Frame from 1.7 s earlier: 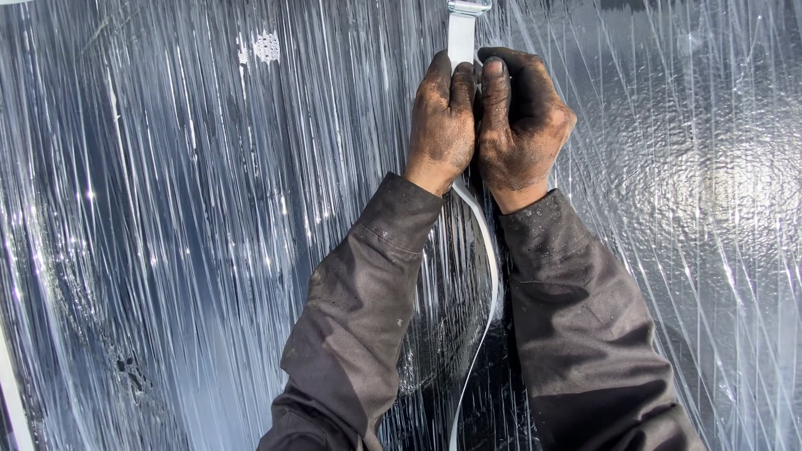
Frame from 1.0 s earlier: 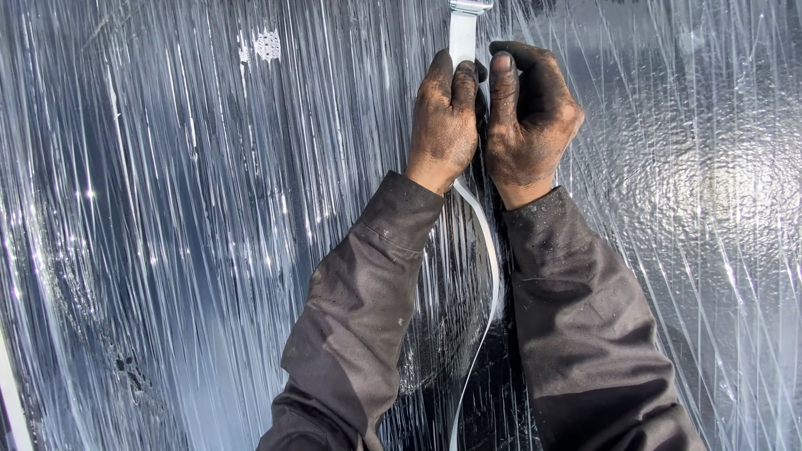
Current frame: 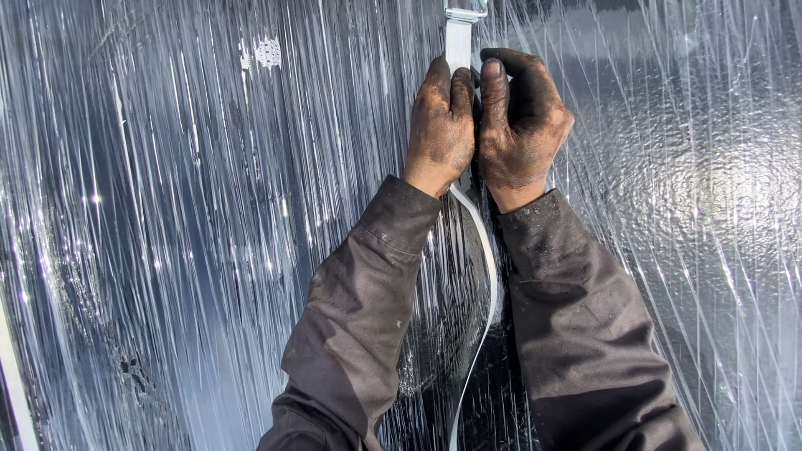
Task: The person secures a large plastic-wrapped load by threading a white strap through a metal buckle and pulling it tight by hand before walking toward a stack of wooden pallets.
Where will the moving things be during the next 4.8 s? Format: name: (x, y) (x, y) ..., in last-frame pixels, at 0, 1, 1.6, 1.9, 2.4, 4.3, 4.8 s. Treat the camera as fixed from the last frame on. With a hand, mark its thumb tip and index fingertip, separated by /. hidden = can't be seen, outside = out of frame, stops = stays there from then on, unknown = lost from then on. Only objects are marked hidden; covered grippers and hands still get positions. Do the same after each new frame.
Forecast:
white packing strap: (481, 233) (483, 239) (471, 283) (457, 295) (462, 296) (431, 255) (424, 264)
left hand: (464, 75)/(461, 63) (463, 76)/(469, 73) (453, 69)/(466, 79) (455, 59)/(470, 67) (453, 34)/(459, 29) (436, 9)/(425, 10) (425, 15)/(420, 26)
right hand: (490, 65)/(491, 53) (496, 67)/(494, 57) (576, 309)/(585, 277) (573, 306)/(581, 271) (576, 310)/(582, 278) (578, 313)/(583, 278) (573, 316)/(575, 281)

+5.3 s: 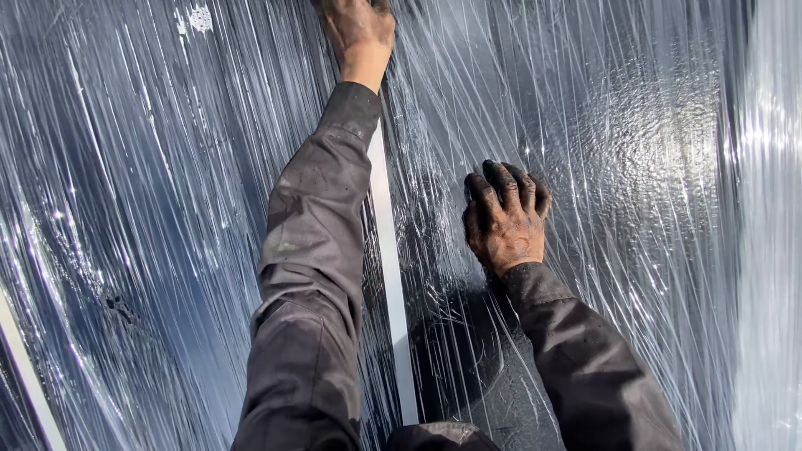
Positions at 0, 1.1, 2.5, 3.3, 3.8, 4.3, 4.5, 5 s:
right hand: (472, 210)/(472, 179) (478, 208)/(478, 182) outside outside outside outside stops

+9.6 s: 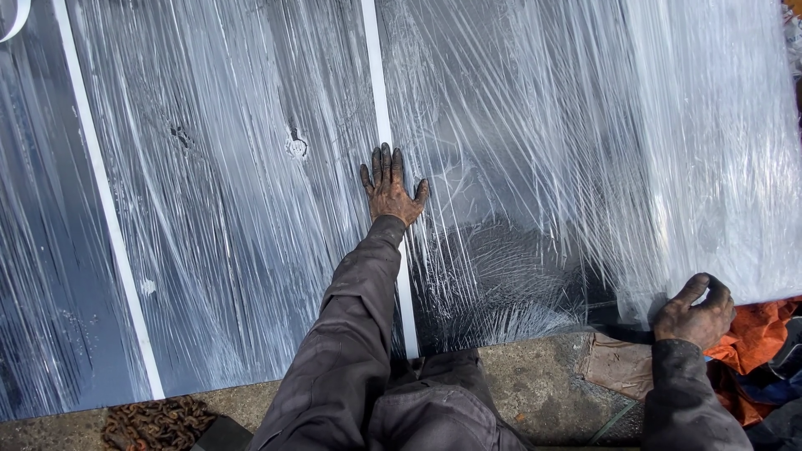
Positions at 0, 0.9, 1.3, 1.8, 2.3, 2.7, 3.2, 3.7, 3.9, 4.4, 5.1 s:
left hand: (426, 182)/(396, 148) (426, 181)/(395, 149) (425, 181)/(395, 149) (414, 186)/(394, 158) (399, 289)/(387, 275) (402, 283)/(388, 274) (409, 292)/(387, 278) (409, 290)/(387, 285) (413, 289)/(389, 287) (404, 286)/(387, 279) (413, 287)/(385, 285)

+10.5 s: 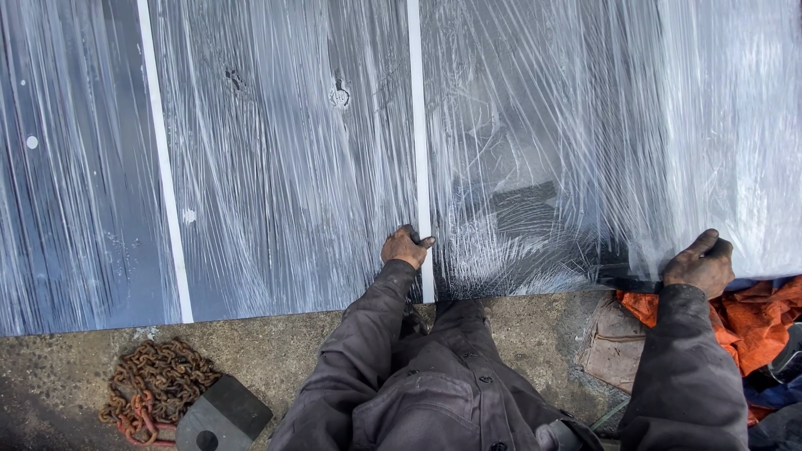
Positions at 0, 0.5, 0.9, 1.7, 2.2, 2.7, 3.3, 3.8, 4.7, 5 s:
left hand: (435, 242)/(409, 247) (436, 242)/(410, 243) (436, 241)/(410, 246) (429, 238)/(403, 240) (432, 274)/(428, 269) (469, 324)/(467, 322) (694, 297)/(689, 289) (742, 276)/(742, 260) (766, 183)/(746, 171) (752, 136)/(733, 114)
right hand: (714, 230)/(708, 247) (714, 232)/(707, 247) (713, 229)/(708, 246) (710, 228)/(704, 243) (703, 230)/(703, 232) (663, 333)/(666, 316) outside outside outside outside

